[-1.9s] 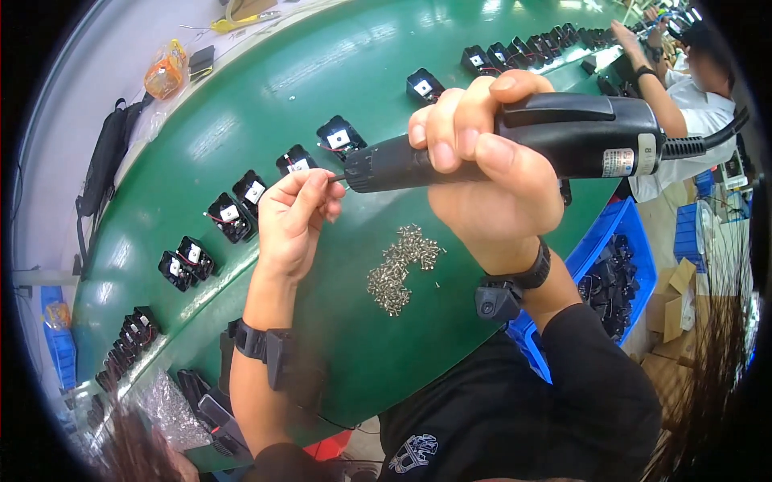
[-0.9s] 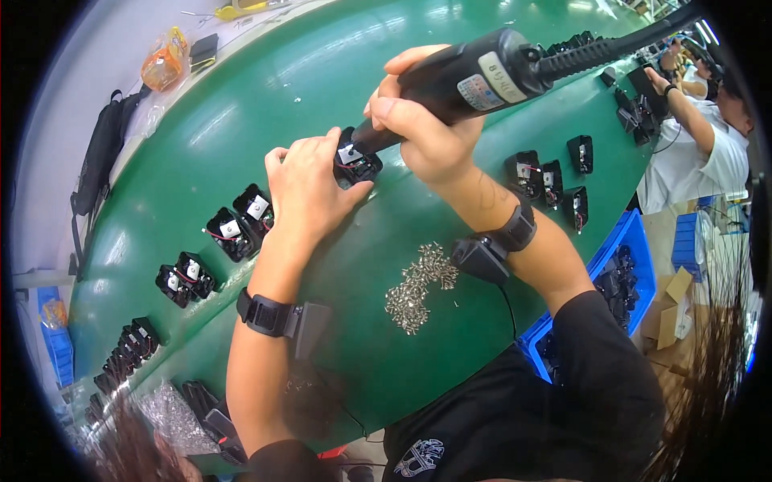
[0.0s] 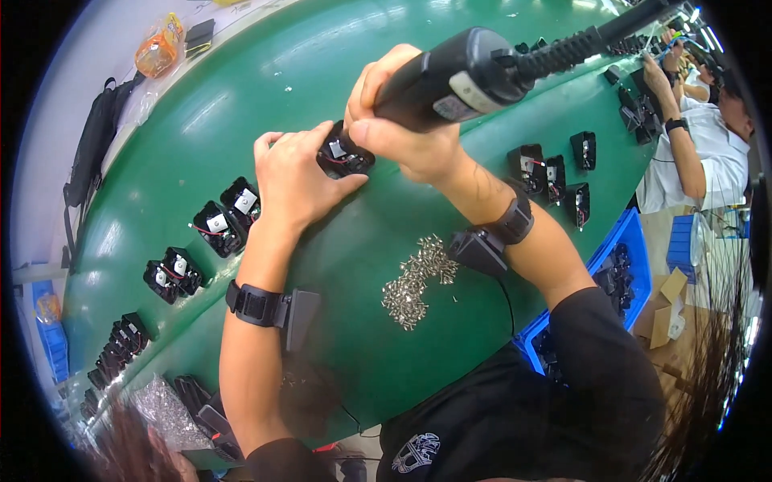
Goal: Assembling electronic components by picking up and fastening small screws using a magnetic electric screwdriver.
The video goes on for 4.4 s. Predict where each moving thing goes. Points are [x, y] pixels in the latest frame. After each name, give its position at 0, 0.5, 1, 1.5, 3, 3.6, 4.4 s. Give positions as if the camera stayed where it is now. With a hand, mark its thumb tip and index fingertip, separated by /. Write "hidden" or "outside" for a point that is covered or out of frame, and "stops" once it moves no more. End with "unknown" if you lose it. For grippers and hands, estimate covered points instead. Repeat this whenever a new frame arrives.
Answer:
black electric screwdriver: [434, 87] [599, 204] [652, 233] [671, 248] [629, 115] [533, 56] [511, 57]
black plastic housing with wires: [451, 92] [451, 92] [451, 92] [451, 92] [451, 92] [426, 103] [416, 109]
left hand: [353, 178]/[333, 127] [377, 232]/[389, 199] [413, 242]/[408, 235] [412, 194]/[418, 190] [429, 167]/[416, 145] [422, 128]/[397, 82] [414, 136]/[395, 92]
right hand: [349, 131]/[368, 100] [499, 219]/[534, 165] [599, 264]/[631, 204] [630, 285]/[673, 229] [574, 107]/[592, 59] [463, 62]/[480, 39] [446, 56]/[456, 47]

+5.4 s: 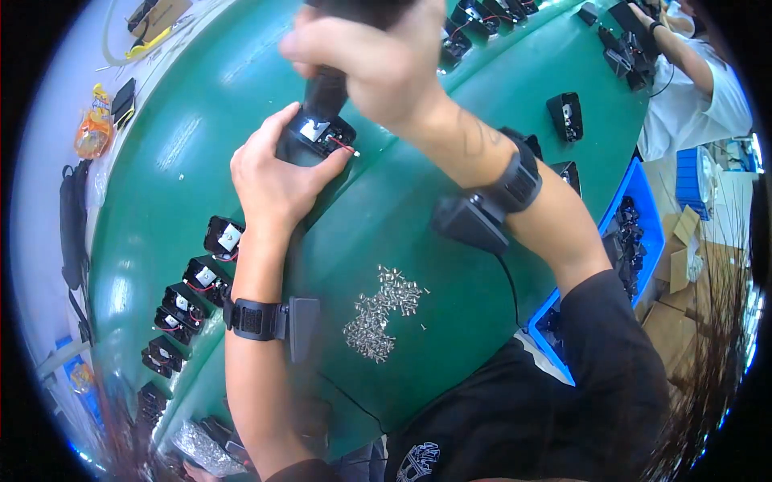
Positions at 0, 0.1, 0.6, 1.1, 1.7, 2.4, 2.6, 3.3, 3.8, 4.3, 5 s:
black electric screwdriver: [344, 36] [395, 34] [387, 36] [364, 44] [509, 248] [523, 223] [531, 227] [608, 437] [668, 337] [604, 177] [372, 87]
black plastic housing with wires: [321, 133] [321, 135] [315, 140] [310, 145] [255, 198] [227, 224] stops
black plastic housing with wires: [395, 84] [395, 84] [395, 84] [395, 84] [395, 84] [395, 84] [395, 84] [395, 84] [395, 84] [332, 132] [297, 168]
small silver screw: hidden hidden hidden hidden hidden hidden hidden [362, 305] [511, 304] [402, 185] hidden
left hand: [341, 149]/[300, 111] [340, 148]/[300, 107] [338, 155]/[299, 113] [333, 158]/[295, 117] [275, 212]/[228, 178] [370, 268]/[377, 254] [371, 264]/[370, 252] [337, 304]/[361, 299] [384, 171]/[357, 140] [344, 150]/[310, 104] [315, 178]/[278, 139]
right hand: [299, 21]/outside [296, 77]/[304, 45] [302, 96]/[306, 68] [286, 105]/[294, 73] [442, 319]/[405, 248] [434, 288]/[429, 237] [439, 294]/[438, 236] [593, 456]/[650, 431] [679, 378]/[735, 336] [524, 176]/[561, 92] [290, 127]/[279, 77]

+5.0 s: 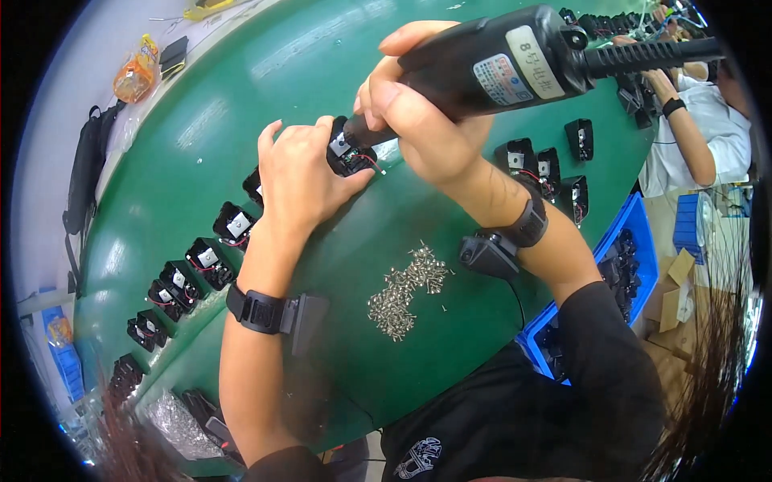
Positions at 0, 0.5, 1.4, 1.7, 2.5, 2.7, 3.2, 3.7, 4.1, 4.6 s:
black electric screwdriver: [470, 72] [416, 71] [584, 185] [580, 182] [657, 248] [661, 237] [657, 202] [657, 169] [523, 61] [474, 51]
black plastic housing with wires: [350, 151] [342, 159] [311, 158] [300, 162] stops
black plastic housing with wires: [471, 74] [471, 74] [471, 74] [471, 74] [471, 74] [471, 74] [471, 74] [421, 97] [368, 124] [369, 123]
small silver screw: hidden hidden hidden hidden [405, 220] [434, 206] [545, 153] [570, 115] hidden hidden
left hand: [360, 169]/[333, 121] [361, 170]/[335, 134] [321, 171]/[292, 117] [368, 255]/[379, 224] [394, 226]/[395, 214] [406, 212]/[419, 216] [479, 132]/[474, 124] [426, 119]/[400, 66] [370, 149]/[351, 93] [375, 147]/[353, 97]
right hand: [381, 90]/[387, 39] [332, 119]/[334, 82] [503, 208]/[516, 165] [508, 218]/[516, 174] [626, 306]/[668, 229] [636, 305]/[676, 224] [696, 261]/[715, 212] [663, 217]/[689, 169] [440, 81]/[448, 28] [393, 71]/[397, 36]

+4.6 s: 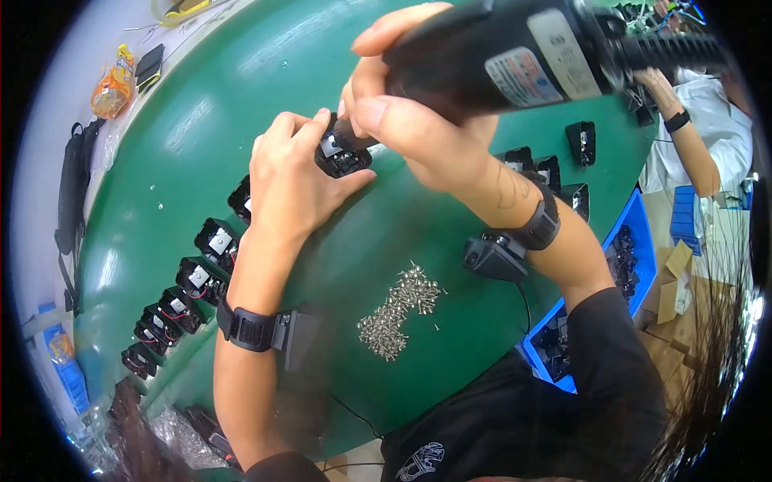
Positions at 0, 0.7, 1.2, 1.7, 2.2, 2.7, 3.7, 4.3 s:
black electric screwdriver: [476, 66] [409, 57] [534, 231] [546, 237] [614, 286] [624, 372] [671, 245] [435, 85]
black plastic housing with wires: [343, 151] [335, 154] [281, 178] [252, 207] stops
black plastic housing with wires: [493, 62] [493, 62] [493, 62] [493, 62] [493, 62] [493, 62] [413, 66] [311, 153]
left hand: [356, 172]/[328, 113] [350, 174]/[324, 125] [305, 194]/[270, 147] [382, 265]/[387, 253] [383, 251]/[382, 240] [349, 266]/[364, 255] [431, 84]/[392, 42] [318, 169]/[294, 117]
right hand: [354, 101]/[357, 47] [319, 130]/[320, 91] [431, 276]/[443, 229] [448, 271]/[470, 232] [541, 307]/[588, 246] [609, 404]/[678, 362] [655, 248]/[695, 212] [324, 107]/[345, 51]

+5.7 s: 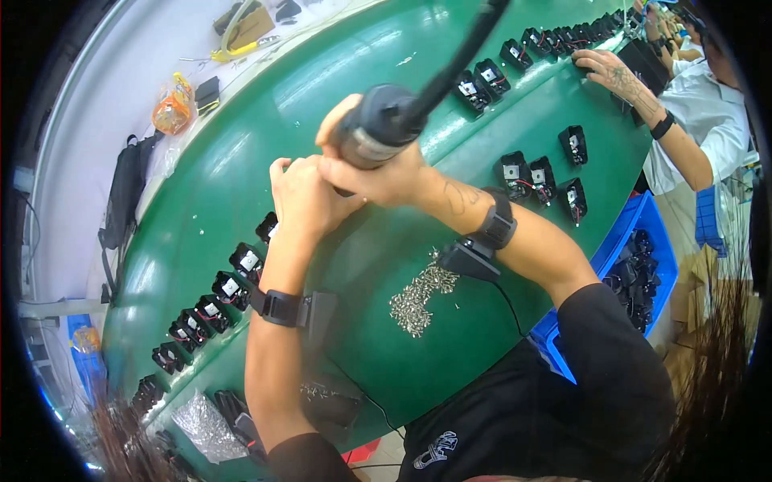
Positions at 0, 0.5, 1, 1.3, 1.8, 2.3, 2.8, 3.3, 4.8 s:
black electric screwdriver: [374, 130] [505, 172] [517, 160] [508, 138] [507, 134] [519, 135] [521, 146] [520, 156] [524, 147]
black plastic housing with wires: [345, 187] [315, 211] stops
black plastic screw tray: [328, 407] [328, 407] [328, 407] [328, 407] [328, 407] [328, 407] [328, 407] [328, 407] [290, 418]
left hand: [359, 189]/[343, 174] [427, 257]/[402, 208] outside unknown
right hand: [324, 166]/[324, 132] [444, 206]/[461, 144] [457, 189]/[451, 154] [458, 171]/[450, 145] [459, 167]/[452, 145] [458, 178]/[452, 155] [462, 183]/[454, 162] [467, 188]/[456, 166] [462, 192]/[455, 169]

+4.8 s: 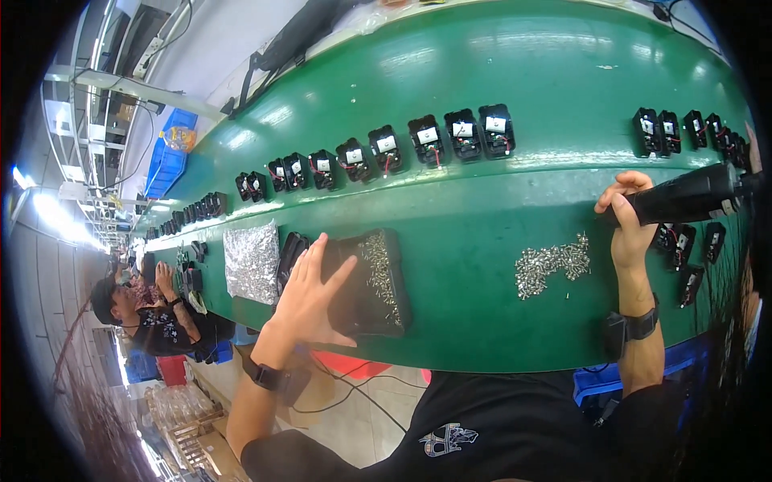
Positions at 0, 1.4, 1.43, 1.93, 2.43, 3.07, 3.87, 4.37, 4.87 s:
black electric screwdriver: [675, 198] [676, 193] [675, 193] [675, 186] [675, 185] [675, 182] [665, 191] [674, 174] [662, 172]
black plastic screw tray: [362, 284] [374, 287] [375, 288] [365, 279] [364, 271] [348, 219] [414, 270] [424, 263] [424, 263]
left hand: [352, 340]/[354, 257] [341, 332]/[355, 314] [340, 330]/[355, 315] [327, 327]/[330, 313] [344, 337]/[338, 316] [354, 288]/[343, 270] [405, 339]/[404, 294] [569, 309]/[567, 241] [588, 268]/[586, 211]
right hand: [616, 196]/[620, 175] [614, 195]/[617, 174] [613, 193]/[616, 173] [610, 191]/[615, 172] [609, 191]/[613, 173] [610, 188]/[614, 169] [601, 198]/[608, 175] [605, 203]/[606, 179] [594, 210]/[599, 183]

